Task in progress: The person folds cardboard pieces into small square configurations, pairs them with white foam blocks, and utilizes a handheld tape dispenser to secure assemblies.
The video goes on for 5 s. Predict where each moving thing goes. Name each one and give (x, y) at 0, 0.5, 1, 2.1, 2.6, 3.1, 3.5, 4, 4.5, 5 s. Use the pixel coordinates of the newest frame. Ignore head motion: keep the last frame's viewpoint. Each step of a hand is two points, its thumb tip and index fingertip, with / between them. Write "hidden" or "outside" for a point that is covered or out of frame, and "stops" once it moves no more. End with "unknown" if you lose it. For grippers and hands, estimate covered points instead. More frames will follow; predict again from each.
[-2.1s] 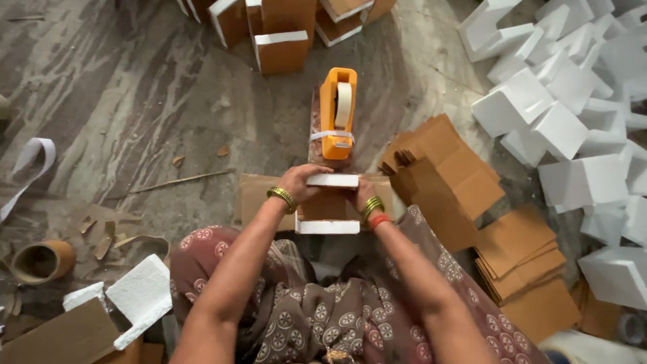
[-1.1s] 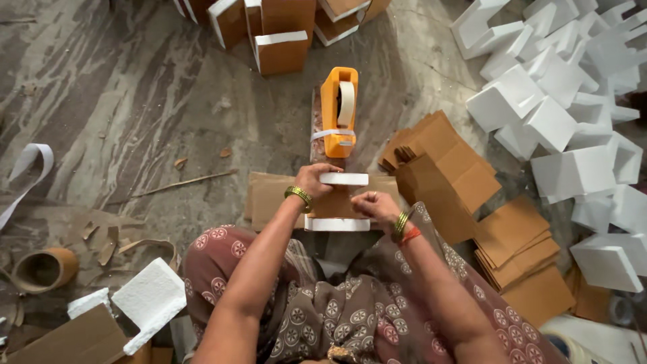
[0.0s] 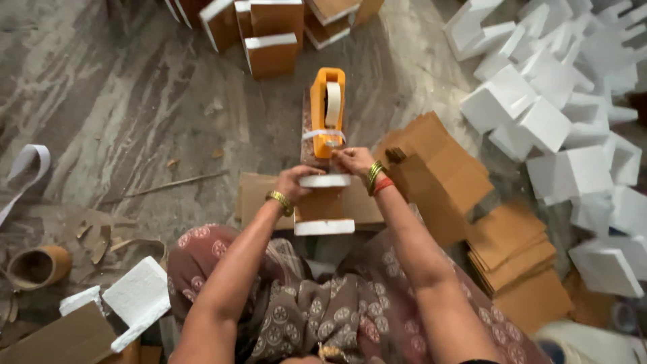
cardboard-covered U-shaped foam block: (325, 204) (329, 202) (339, 206) (343, 203) (345, 206) (345, 206) (345, 208) (348, 193) stops
left hand: (312, 188)/(322, 169) (315, 186)/(321, 170) (335, 186)/(336, 171) (337, 188)/(339, 172) (330, 190)/(332, 176) (320, 184)/(320, 169) (322, 184)/(327, 171) (329, 186)/(328, 180) (328, 182)/(330, 168) (329, 178)/(331, 164)
right hand: (337, 152)/(335, 159) (336, 167)/(340, 172) (333, 128)/(344, 137) (336, 198)/(339, 192) (333, 152)/(335, 159) (331, 176)/(340, 172) (339, 185)/(342, 170) (373, 205)/(376, 190) (344, 129)/(346, 131) (349, 177)/(347, 179)

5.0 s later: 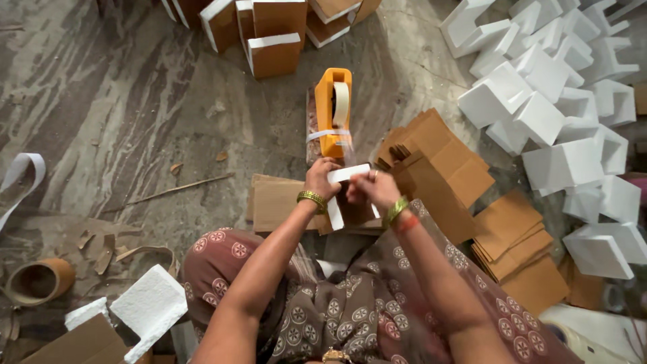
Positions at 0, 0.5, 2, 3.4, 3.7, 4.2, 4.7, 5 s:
cardboard-covered U-shaped foam block: (351, 195) (352, 194) (351, 211) (377, 234) hidden hidden hidden hidden
left hand: (336, 182)/(338, 167) (335, 183)/(338, 168) (336, 195)/(336, 181) (311, 182)/(298, 167) (303, 185)/(292, 169) (295, 202)/(281, 180) (256, 181)/(241, 170) (272, 179)/(240, 157)
right hand: (357, 180)/(354, 182) (347, 203)/(351, 199) (342, 161)/(343, 159) (382, 202)/(374, 194) (403, 149)/(407, 135) (419, 182)/(418, 166) (435, 90)/(439, 96) (487, 83)/(495, 73)

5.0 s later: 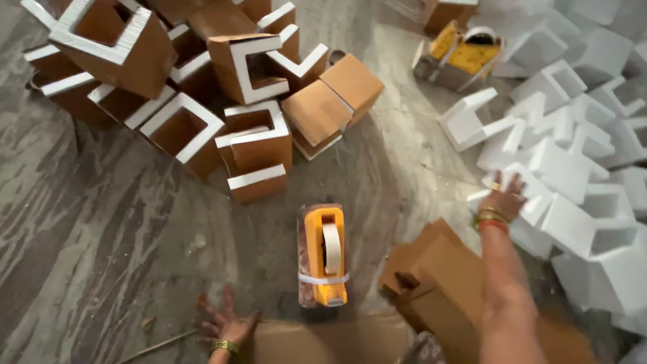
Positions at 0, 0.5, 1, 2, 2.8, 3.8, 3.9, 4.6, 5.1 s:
white U-shaped foam block: (508, 197) (478, 186) (397, 327) (350, 339) (337, 346) (322, 361) (322, 362) (317, 360) (321, 338)
long tan cardboard strip: (332, 342) (332, 342) (332, 342) (294, 340) (289, 345) (364, 329) (364, 328) (362, 326) (359, 334)
left hand: (262, 310)/(225, 286) (256, 315)/(222, 294) (222, 329)/(204, 306) (257, 347)/(236, 328) (265, 345)/(259, 322) outside/(279, 314) outside/(281, 318) outside/(277, 316) (305, 360)/(280, 316)
right hand: (490, 184)/(497, 173) (462, 205)/(478, 200) (408, 355)/(415, 313) (310, 346)/(330, 323) (300, 353)/(319, 333) (395, 325)/(402, 318) (392, 330)/(400, 322) (385, 330)/(395, 322) (340, 350)/(358, 316)

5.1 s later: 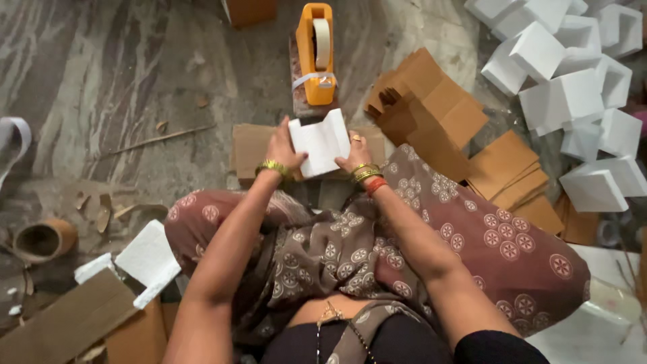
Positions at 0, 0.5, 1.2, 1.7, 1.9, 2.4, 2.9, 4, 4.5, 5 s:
white U-shaped foam block: (320, 144) (328, 149) (332, 149) (332, 146) (316, 158) (312, 151) hidden (335, 149) stops
creased brown cardboard sheet: (424, 136) (424, 136) (424, 140) (398, 79) (338, 127) (344, 140) (341, 142) (334, 152) stops
left hand: (307, 157)/(286, 119) (317, 179)/(329, 125) (312, 185)/(332, 131) (320, 181)/(330, 124) (317, 181)/(321, 124) (324, 176)/(309, 117) (327, 174)/(329, 129) (319, 181)/(330, 119) (321, 183)/(330, 121) (314, 160)/(323, 119)
right hand: (336, 158)/(352, 133) (336, 121)/(322, 114) (448, 134)/(448, 135) (425, 91)/(433, 75) (360, 127)/(363, 114) (351, 143)/(352, 140) (345, 138)/(349, 144) (344, 147)/(349, 146) (342, 172)/(340, 144) (344, 172)/(337, 165)

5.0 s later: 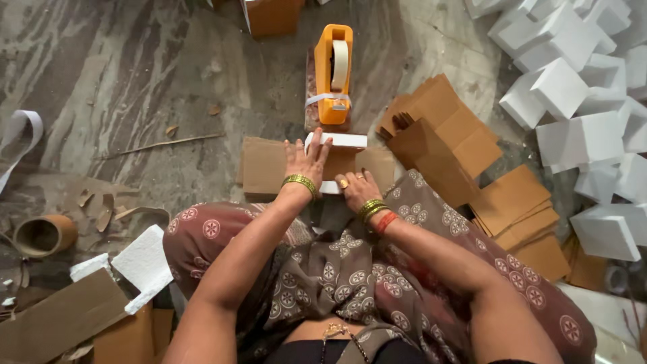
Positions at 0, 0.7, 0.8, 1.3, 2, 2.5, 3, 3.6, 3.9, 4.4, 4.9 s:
white U-shaped foam block: (337, 163) (336, 164) (336, 165) (331, 169) (331, 166) (331, 167) (332, 169) (334, 165) (335, 170) (336, 170) (347, 175)
creased brown cardboard sheet: (341, 164) (341, 164) (340, 166) (335, 169) (331, 167) (331, 168) (332, 170) (336, 166) (336, 171) (337, 171) (346, 176)
left hand: (318, 175)/(329, 135) (334, 181)/(328, 141) (335, 161)/(329, 142) (329, 151)/(333, 138) (329, 148)/(337, 134) (328, 148)/(337, 135) (326, 149)/(336, 136) (327, 148)/(336, 137) (328, 152)/(336, 141) (329, 154)/(335, 141) (333, 158)/(339, 143)
right hand: (347, 188)/(340, 181) (347, 189)/(336, 179) (347, 188)/(335, 179) (342, 190)/(330, 181) (352, 96)/(354, 96) (356, 133)/(354, 135) (344, 164)/(346, 161) (359, 121)/(359, 119) (343, 125)/(345, 133) (344, 139)/(348, 141) (346, 98)/(354, 106)

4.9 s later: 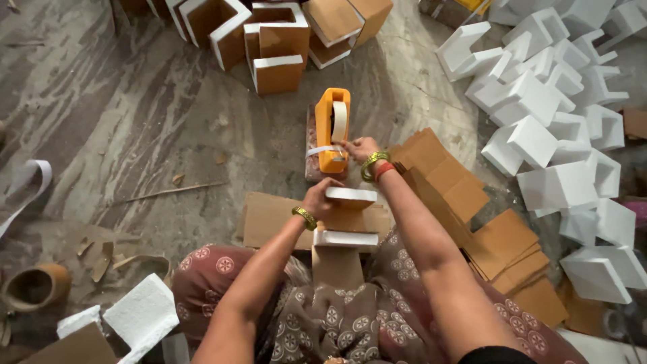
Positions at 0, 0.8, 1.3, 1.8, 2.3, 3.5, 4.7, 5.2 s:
white U-shaped foam block: (347, 216) (350, 215) (348, 217) (349, 217) (346, 220) (346, 203) (330, 220) (332, 216)
long tan cardboard strip: (338, 265) (340, 262) (339, 266) (341, 265) (339, 267) (348, 235) hidden hidden
creased brown cardboard sheet: (346, 217) (339, 216) (348, 218) (346, 218) (345, 220) (349, 203) (330, 221) (331, 217)
left hand: (332, 201)/(338, 186) (334, 202)/(344, 186) (330, 202)/(336, 188) (322, 200)/(332, 188) (328, 199)/(331, 191) (344, 211)/(309, 190) (322, 201)/(336, 189) (321, 198)/(334, 185)
right hand: (343, 144)/(351, 151) (340, 212)/(342, 213) (353, 192)/(354, 194) (340, 175)/(340, 173) (341, 180)/(345, 170) (355, 214)/(364, 202) (352, 144)/(354, 147) (353, 191)/(352, 194)

